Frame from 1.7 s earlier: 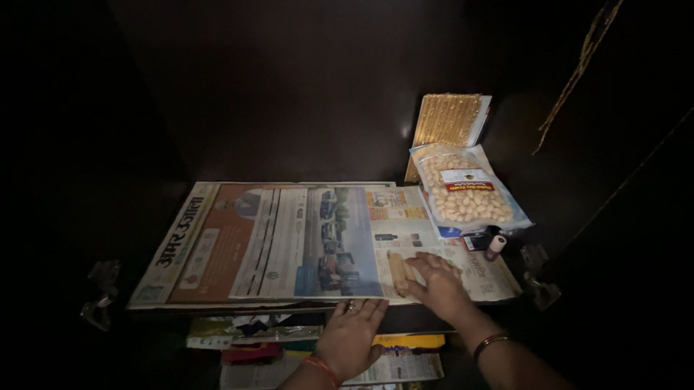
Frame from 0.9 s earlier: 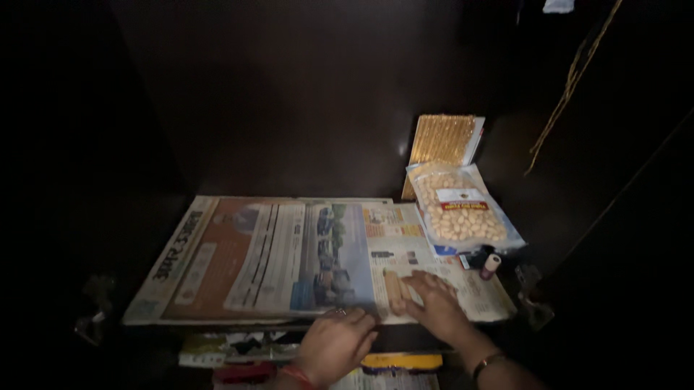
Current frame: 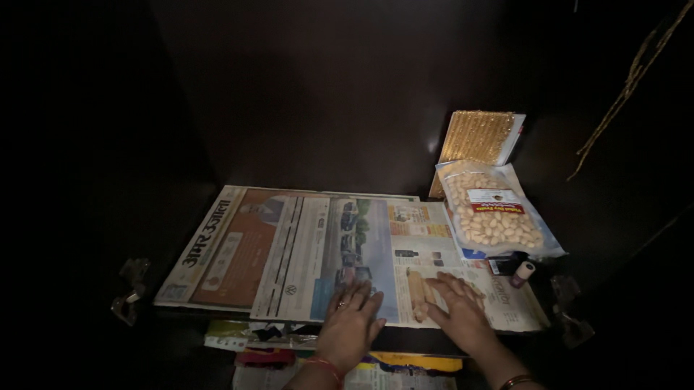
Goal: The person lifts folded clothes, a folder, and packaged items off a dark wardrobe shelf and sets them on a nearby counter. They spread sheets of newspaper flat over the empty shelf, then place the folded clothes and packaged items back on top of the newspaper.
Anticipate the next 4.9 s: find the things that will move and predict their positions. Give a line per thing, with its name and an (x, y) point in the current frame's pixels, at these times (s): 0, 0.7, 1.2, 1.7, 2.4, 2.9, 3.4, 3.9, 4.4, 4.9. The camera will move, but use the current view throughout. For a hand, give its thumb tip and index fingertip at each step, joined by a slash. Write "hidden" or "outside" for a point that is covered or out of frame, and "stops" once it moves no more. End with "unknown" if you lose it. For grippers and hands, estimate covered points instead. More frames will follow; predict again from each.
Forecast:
left hand: (381, 321)/(379, 295) (273, 321)/(251, 288) (250, 362)/(253, 311) (226, 368)/(235, 329) (253, 387)/(265, 355) outside/(264, 360) (251, 386)/(262, 344) outside/(277, 356) (258, 388)/(273, 352) (231, 347)/(226, 299)
right hand: (426, 307)/(431, 279) (339, 329)/(337, 293) (340, 298)/(341, 293) (335, 299)/(334, 282) (301, 332)/(295, 298) (301, 334)/(292, 298) (302, 337)/(292, 299) (306, 336)/(295, 302) (304, 313)/(303, 295) (321, 318)/(321, 287)

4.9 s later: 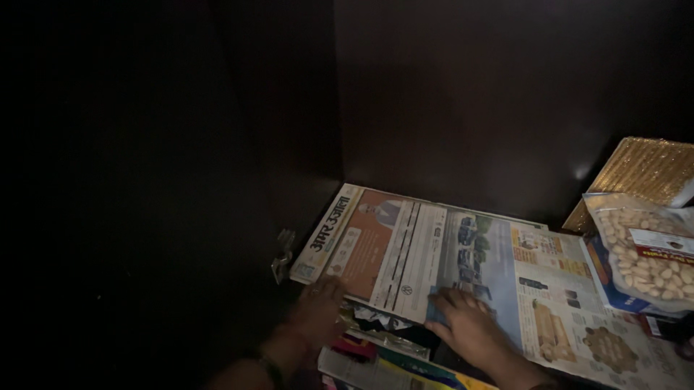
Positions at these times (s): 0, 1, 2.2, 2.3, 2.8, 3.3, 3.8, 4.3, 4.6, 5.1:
newspaper sheet with blue car advert: (510, 282) (509, 287) (493, 299) (497, 296) (500, 265) (458, 273) (463, 271) (450, 265) (455, 261) (455, 261)
left hand: (346, 328)/(345, 284) (455, 275)/(423, 249) (506, 272)/(488, 245) (464, 258)/(444, 232) (464, 222)/(438, 208) (381, 232)/(352, 218) (381, 229)/(353, 217) (395, 211)/(388, 200) (372, 210)/(361, 194) (347, 246)/(313, 240)
right hand: (430, 326)/(432, 295) (507, 286)/(516, 264) (530, 267)/(530, 246) (530, 263)/(530, 245) (438, 218)/(429, 224) (423, 229)/(420, 220) (416, 227)/(411, 217) (389, 210)/(386, 195) (385, 220)/(379, 209) (385, 217)/(380, 208)

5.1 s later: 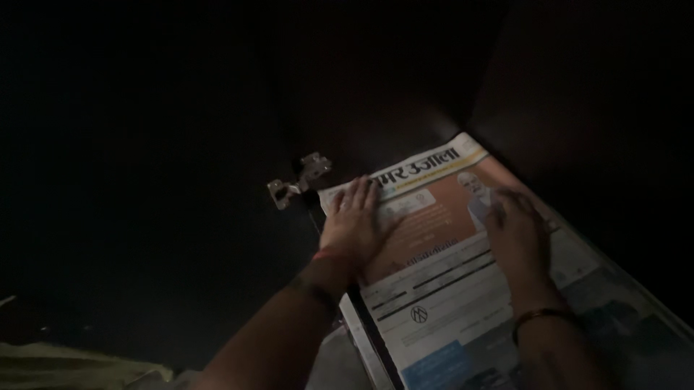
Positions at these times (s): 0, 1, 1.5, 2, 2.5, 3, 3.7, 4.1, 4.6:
newspaper sheet with orange front page: (425, 214) (415, 214) (412, 219) (418, 223) (421, 223) (421, 226) (414, 233) (411, 227) (409, 222)
newspaper sheet with blue car advert: (558, 330) (558, 330) (578, 346) (587, 368) (585, 363) (602, 370) outside outside outside
left hand: (404, 216)/(376, 184) (359, 247)/(342, 213) (395, 283)/(381, 234) (370, 279)/(377, 255) (377, 276)/(380, 247) (378, 301)/(387, 267) (398, 306)/(382, 253) (411, 315)/(382, 248) (419, 316)/(390, 246)
right hand: (494, 210)/(499, 195) (389, 304)/(410, 255) (436, 304)/(459, 261) (346, 365)/(341, 335) (419, 304)/(445, 265) (435, 301)/(462, 262) (427, 302)/(454, 262) (453, 324)/(487, 284) (470, 319)/(502, 287)

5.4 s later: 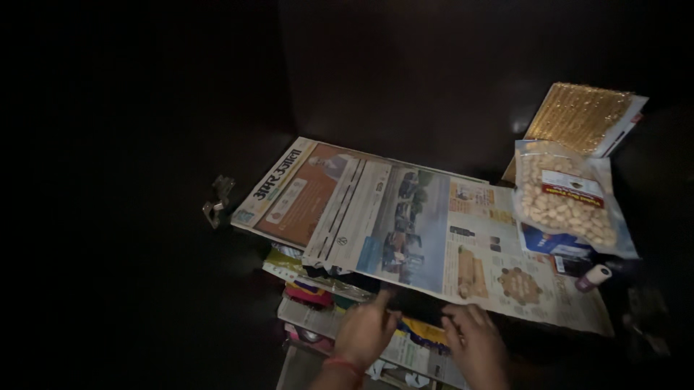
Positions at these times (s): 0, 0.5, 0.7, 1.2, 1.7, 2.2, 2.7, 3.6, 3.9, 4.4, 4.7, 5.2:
newspaper sheet with blue car advert: (445, 238) (447, 228) (447, 226) (446, 231) (447, 231) (447, 231) (447, 231) (447, 231) (448, 234) (451, 224) (450, 235) (447, 238)
left hand: (397, 315)/(391, 296) (404, 298)/(400, 263) (405, 294)/(401, 274) (407, 293)/(397, 271) (407, 293)/(396, 268) (407, 296)/(397, 267) (376, 272)/(348, 245) (376, 277)/(346, 248) (372, 277)/(347, 248) (328, 249)/(306, 217) (383, 240)/(370, 213) (411, 272)/(400, 242)
right hand: (445, 319)/(449, 312) (501, 320)/(505, 306) (500, 317)/(501, 295) (484, 321)/(476, 287) (487, 319)/(478, 287) (457, 314)/(457, 285) (444, 318)/(445, 284) (448, 318)/(447, 285) (457, 323)/(454, 299) (492, 307)/(497, 285) (532, 298)/(532, 279) (521, 299)/(524, 277)

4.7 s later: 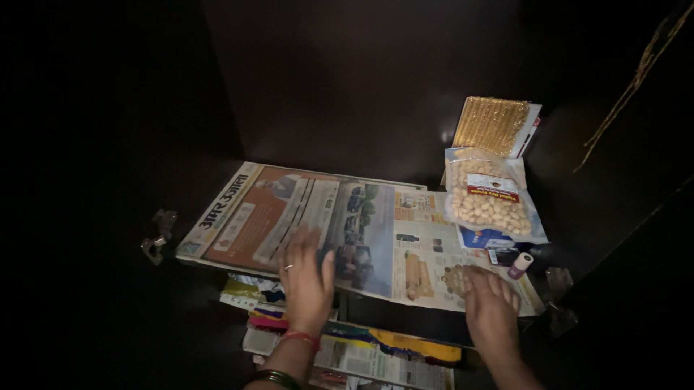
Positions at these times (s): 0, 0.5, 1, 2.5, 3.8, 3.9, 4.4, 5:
newspaper sheet with orange front page: (252, 220) (252, 220) (252, 220) (249, 216) (246, 213) (246, 212) (240, 210) (240, 210)
left hand: (330, 254)/(316, 229) (363, 280)/(351, 254) (349, 269)/(333, 244) (254, 279)/(255, 253) (256, 281)/(255, 250) (255, 276)/(254, 248) (330, 255)/(338, 232) (353, 260)/(339, 239)
right hand: (471, 289)/(469, 272) (464, 292)/(465, 271) (444, 285)/(450, 265) (343, 274)/(345, 256) (344, 267)/(347, 249) (344, 267)/(347, 247) (349, 267)/(346, 249) (406, 241)/(412, 226)

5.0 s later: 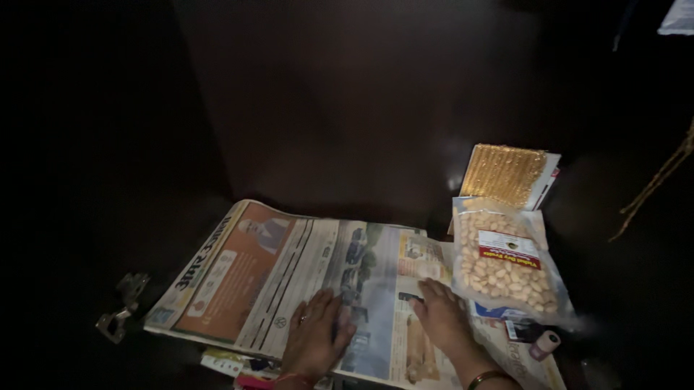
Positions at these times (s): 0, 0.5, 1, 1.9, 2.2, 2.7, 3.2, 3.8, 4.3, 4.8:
clear bag of nuts: (507, 257) (509, 258) (464, 247) (270, 261) stops
blue and white box with maroon top: (501, 309) (501, 309) (501, 309) (501, 309) (513, 263) (512, 260) (411, 255) (244, 261) (202, 288) (205, 280)
left hand: (351, 326)/(336, 298) (352, 325)/(336, 299) (353, 326)/(339, 297) (355, 327)/(341, 297) (356, 317)/(347, 289) (421, 304)/(412, 282) (375, 251)/(399, 250) (216, 258)/(196, 257) (165, 290)/(172, 290) (174, 278)/(171, 281)
right hand: (411, 300)/(418, 281) (510, 288)/(484, 286) (455, 276)/(444, 282) (403, 267)/(417, 239) (473, 277)/(488, 263) (489, 267)/(487, 252) (398, 296)/(397, 289) (302, 296)/(307, 271) (337, 326)/(339, 305) (331, 329)/(334, 299)

